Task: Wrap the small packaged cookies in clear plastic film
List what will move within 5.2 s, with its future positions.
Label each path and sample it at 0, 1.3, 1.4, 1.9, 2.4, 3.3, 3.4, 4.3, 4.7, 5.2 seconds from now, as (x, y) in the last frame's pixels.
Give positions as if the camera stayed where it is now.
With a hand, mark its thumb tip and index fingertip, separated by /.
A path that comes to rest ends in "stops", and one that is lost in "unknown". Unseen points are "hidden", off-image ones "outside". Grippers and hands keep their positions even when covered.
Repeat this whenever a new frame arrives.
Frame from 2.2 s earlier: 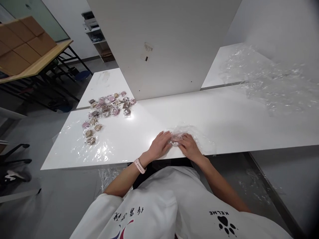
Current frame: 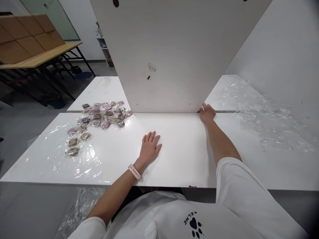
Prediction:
clear plastic film sheet: hidden (185, 178) (182, 181) (140, 211) hidden (140, 176) (146, 169) (146, 169) (146, 169) (159, 161)
left hand: (159, 144)/(160, 137) (167, 188)/(175, 178) (170, 181)/(172, 179) (115, 164)/(118, 167) (118, 163)/(126, 157) (130, 128)/(130, 124) (125, 127)/(120, 120) (149, 143)/(159, 141) (165, 185)/(166, 160) (161, 191)/(161, 167)
right hand: (202, 105)/(204, 100) (209, 152)/(214, 141) (198, 149)/(199, 141) (209, 170)/(212, 175) (194, 161)/(198, 141) (164, 140)/(165, 133) (165, 138)/(166, 130) (170, 129)/(169, 123) (174, 128)/(175, 120) (196, 187)/(200, 189)

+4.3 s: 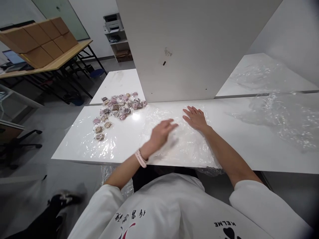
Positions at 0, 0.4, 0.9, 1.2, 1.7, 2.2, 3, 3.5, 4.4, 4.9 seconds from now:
clear plastic film sheet: (178, 136) (178, 136) (180, 140) (178, 146) (174, 143) (164, 136) (180, 139) (179, 137) (178, 134) (181, 134)
pair of packaged cookies, golden and dark: hidden (181, 144) (181, 144) (181, 144) (180, 143) (178, 148) (174, 150) (172, 140) (171, 132) (168, 134)
left hand: (166, 128)/(176, 126) (184, 165)/(184, 143) (180, 170)/(179, 149) (182, 171)/(183, 149) (187, 172)/(188, 148) (185, 178)/(183, 180) (161, 153)/(171, 146) (165, 138)/(164, 142) (162, 126)/(161, 123) (155, 132)/(157, 134)
right hand: (185, 117)/(184, 110) (190, 114)/(190, 107) (215, 167)/(218, 170) (214, 138)/(212, 142) (209, 145)/(211, 150) (160, 139)/(158, 144) (186, 150)/(178, 144) (182, 137)/(182, 140) (181, 128)/(179, 124) (172, 139)/(167, 132)

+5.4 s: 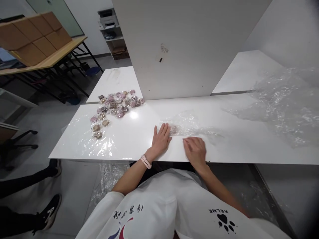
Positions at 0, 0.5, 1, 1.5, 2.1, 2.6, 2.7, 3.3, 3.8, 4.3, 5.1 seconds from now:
clear plastic film sheet: (184, 127) (183, 122) (180, 124) (170, 123) (170, 124) (169, 123) (167, 121) (171, 116) (236, 76) hidden hidden
pair of packaged cookies, golden and dark: (172, 129) (173, 129) (175, 129) (170, 129) (170, 126) (169, 125) (167, 122) (170, 116) (235, 78) hidden hidden
left hand: (170, 136)/(172, 127) (168, 134)/(172, 127) (167, 133)/(173, 128) (167, 133)/(171, 126) (166, 126)/(167, 123) (166, 117)/(164, 116) (164, 118)/(161, 113) (165, 115)/(169, 111) (166, 114)/(167, 110) (166, 115)/(168, 110) (169, 146)/(167, 138)
right hand: (185, 142)/(181, 135) (199, 112)/(201, 117) (183, 127)/(183, 122) (173, 133)/(167, 128) (175, 127)/(173, 124) (170, 128)/(169, 122) (170, 124)/(170, 122) (170, 124)/(169, 116) (235, 81)/(240, 76) (221, 101)/(225, 95) (212, 135)/(229, 124)

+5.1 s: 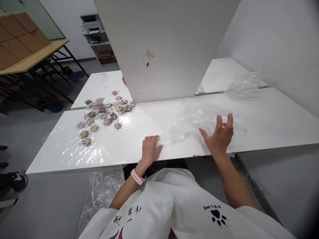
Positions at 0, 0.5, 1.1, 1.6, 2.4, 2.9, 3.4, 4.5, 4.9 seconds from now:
clear plastic film sheet: (187, 125) (173, 134) (162, 130) (175, 136) (171, 130) (173, 129) (173, 129) (176, 130) (177, 129)
golden packaged cookies: (118, 125) (118, 125) (118, 125) (118, 125) (118, 125) (120, 126) (122, 128) (177, 138) (177, 138)
crumpled pile of clear film: (242, 90) (240, 98) (237, 103) stops
left hand: (161, 147)/(159, 138) (136, 138)/(133, 141) (115, 131)/(115, 129) (159, 142)/(157, 137) (160, 172)/(159, 171) (129, 119)/(121, 110) (126, 129)/(127, 127) (174, 163)/(177, 145) (165, 141)/(166, 143)
right hand: (199, 131)/(211, 120) (254, 103)/(265, 103) (196, 122)/(196, 125) (203, 135)/(203, 138) (175, 123)/(172, 119) (153, 143)/(148, 133) (154, 142)/(149, 134) (206, 139)/(209, 143) (208, 129)/(208, 126)

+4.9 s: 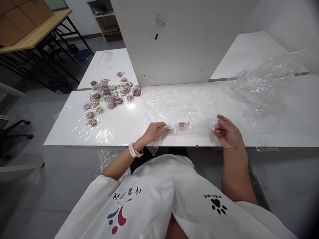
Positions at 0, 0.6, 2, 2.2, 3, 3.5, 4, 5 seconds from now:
clear plastic film sheet: (182, 116) (178, 110) (181, 117) (180, 118) (181, 120) (191, 121) (192, 121) (175, 117)
golden packaged cookies: (181, 125) (169, 126) (174, 122) (173, 123) (168, 121) (175, 123) (179, 122) (175, 118)
left hand: (168, 127)/(169, 129) (142, 111)/(146, 109) (164, 119)/(162, 118) (164, 120)/(164, 117) (161, 127)/(161, 127) (171, 121)/(172, 115) (175, 124)/(176, 118) (169, 118)/(172, 115)
right hand: (217, 118)/(217, 116) (177, 130)/(172, 126) (184, 120)/(185, 121) (183, 120)/(184, 117) (174, 126)/(171, 119) (172, 130)/(169, 123) (203, 131)/(207, 130) (181, 121)/(176, 115)

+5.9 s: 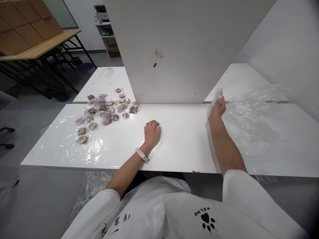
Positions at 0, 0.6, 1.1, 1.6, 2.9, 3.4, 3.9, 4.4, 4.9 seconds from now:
clear plastic film sheet: (219, 96) (211, 102) (211, 102) (211, 102) (211, 102) (211, 102) (211, 102) (211, 102) hidden
golden packaged cookies: (219, 98) (211, 104) (211, 104) (211, 104) (211, 104) (211, 104) (211, 104) (211, 104) hidden
clear plastic film sheet: hidden (246, 121) (224, 135) (168, 144) (170, 153) (171, 143) (167, 141) stops
left hand: (158, 128)/(160, 125) (157, 129)/(161, 127) (164, 134)/(165, 132) (136, 144)/(136, 143) (150, 126)/(146, 124) (145, 112)/(148, 108) (131, 115)/(129, 110) (134, 116)/(132, 108) (134, 113)/(138, 105)
right hand: (219, 98)/(215, 92) (208, 133)/(208, 126) (192, 152)/(189, 152) (194, 139)/(198, 128) (204, 144)/(201, 138) (176, 157)/(174, 145) (183, 137)/(181, 130) (178, 138)/(176, 130) (177, 138)/(177, 130)

